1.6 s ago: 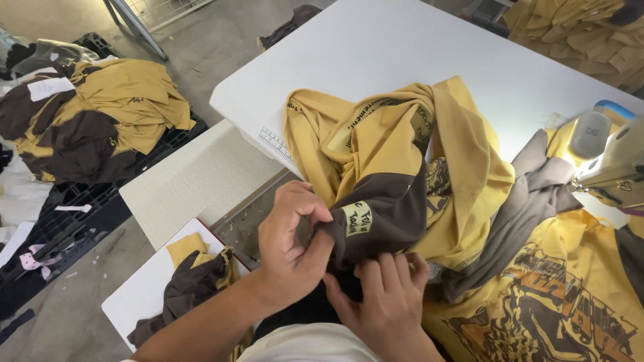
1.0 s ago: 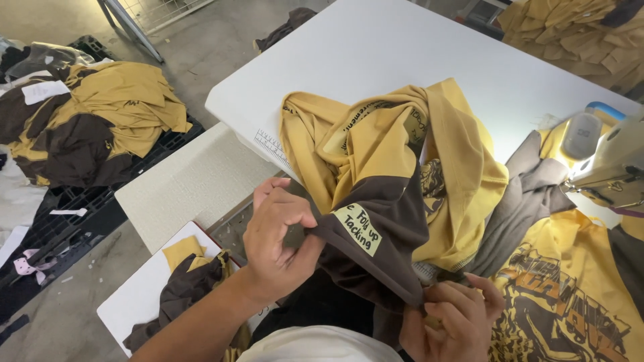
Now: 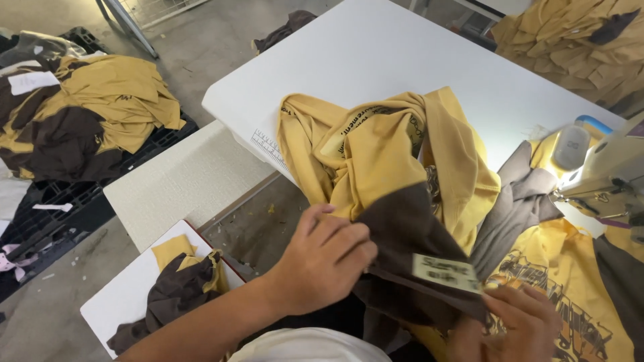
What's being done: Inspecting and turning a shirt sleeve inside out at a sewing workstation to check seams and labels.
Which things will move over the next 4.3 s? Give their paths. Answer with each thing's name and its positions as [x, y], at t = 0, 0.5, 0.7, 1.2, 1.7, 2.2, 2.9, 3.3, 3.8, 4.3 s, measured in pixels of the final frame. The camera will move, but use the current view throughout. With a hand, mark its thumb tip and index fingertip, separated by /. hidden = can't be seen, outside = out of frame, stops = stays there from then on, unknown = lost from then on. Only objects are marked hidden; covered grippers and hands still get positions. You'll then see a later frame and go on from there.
left hand: [365, 244]/[368, 250] [356, 250]/[353, 263] [366, 262]/[364, 271] [348, 276]/[360, 276] [351, 271]/[363, 268] [341, 275]/[357, 275] [382, 299]/[376, 303] [377, 291]/[386, 291] [382, 293]/[379, 290] [371, 288]/[374, 290]
right hand: [477, 292]/[490, 296] [481, 303]/[492, 299] [450, 310]/[472, 289] [398, 291]/[399, 291] [407, 285]/[402, 288] [407, 288]/[404, 302] [409, 298]/[410, 316] [414, 297]/[405, 293] [401, 294]/[396, 286] [405, 295]/[403, 290]

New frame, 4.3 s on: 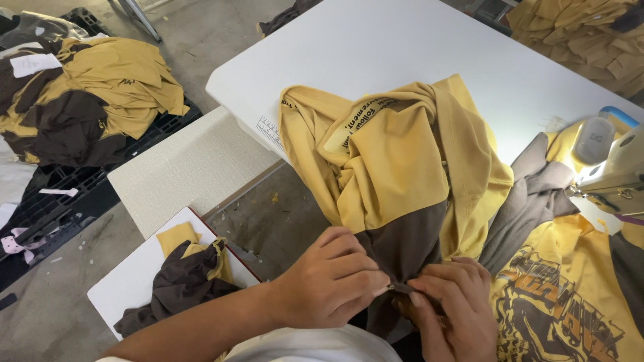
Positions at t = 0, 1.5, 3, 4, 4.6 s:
left hand: [381, 282]/[383, 284] [409, 319]/[405, 305] [373, 311]/[363, 282] [363, 268]/[347, 275] [423, 301]/[432, 305]
right hand: [415, 290]/[413, 285] [458, 314]/[463, 315] [498, 295]/[500, 303] [494, 294]/[502, 311] [442, 312]/[456, 315]

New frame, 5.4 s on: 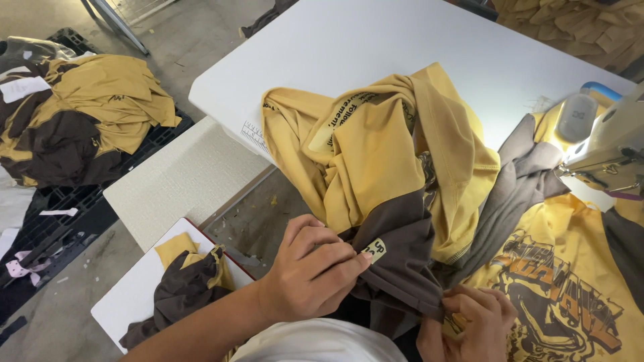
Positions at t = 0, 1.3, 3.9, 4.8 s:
left hand: [364, 265]/[365, 259] [321, 218]/[335, 211] [388, 246]/[395, 204] [395, 250]/[415, 199]
right hand: [435, 300]/[450, 307] [386, 306]/[401, 327] unknown

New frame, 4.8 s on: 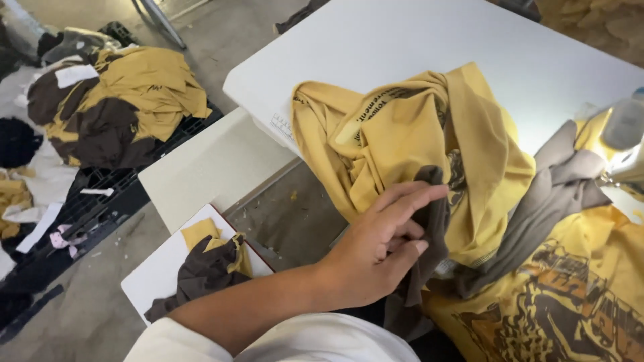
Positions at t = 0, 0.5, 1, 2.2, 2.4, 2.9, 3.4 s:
left hand: [421, 240]/[445, 191] [413, 259]/[423, 224] [415, 260]/[410, 260] [421, 260]/[415, 237] [412, 245]/[405, 227] [407, 239]/[427, 240] [405, 251]/[429, 234]

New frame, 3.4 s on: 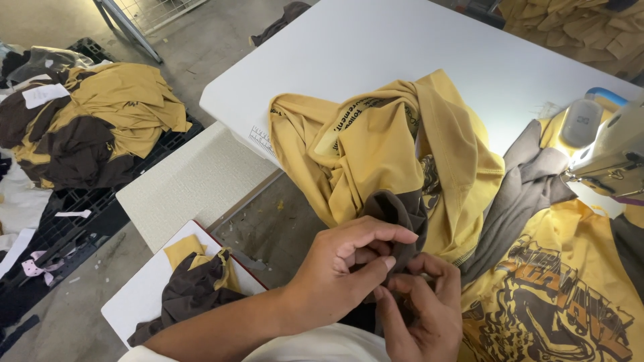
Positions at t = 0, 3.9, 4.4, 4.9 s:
yellow and brown shirt with tape labels: [388, 169] outside [387, 128] [405, 133]
left hand: [390, 259]/[411, 240] outside [393, 219]/[395, 204] [446, 226]/[448, 231]
right hand: [380, 289]/[385, 284] outside [479, 267]/[500, 234] [504, 243]/[489, 237]

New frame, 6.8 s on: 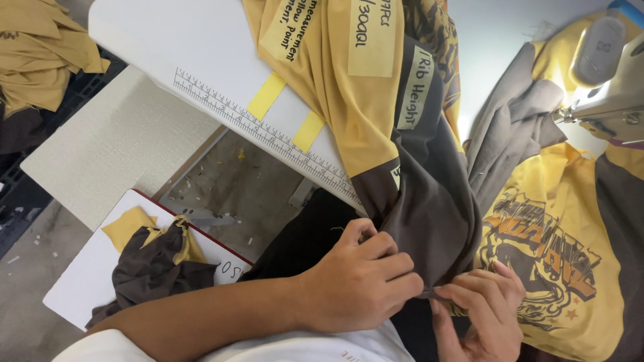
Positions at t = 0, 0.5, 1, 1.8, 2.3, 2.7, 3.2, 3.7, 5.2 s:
yellow and brown shirt with tape labels: [380, 116] [381, 115] [382, 113] [380, 108] [375, 107] outside [477, 15] [494, 22] [439, 35]
left hand: [407, 275]/[402, 286] [415, 289]/[408, 302] [412, 275]/[406, 276] [402, 263]/[413, 271] [392, 277]/[395, 274] [592, 174]/[593, 207] unknown
right hand: [434, 295]/[439, 295] [445, 285]/[438, 299] [436, 287]/[441, 288] [430, 304]/[450, 274] [473, 287]/[454, 283] [512, 195]/[540, 167] [640, 113]/[635, 111] outside/[636, 88] [546, 149]/[566, 100]

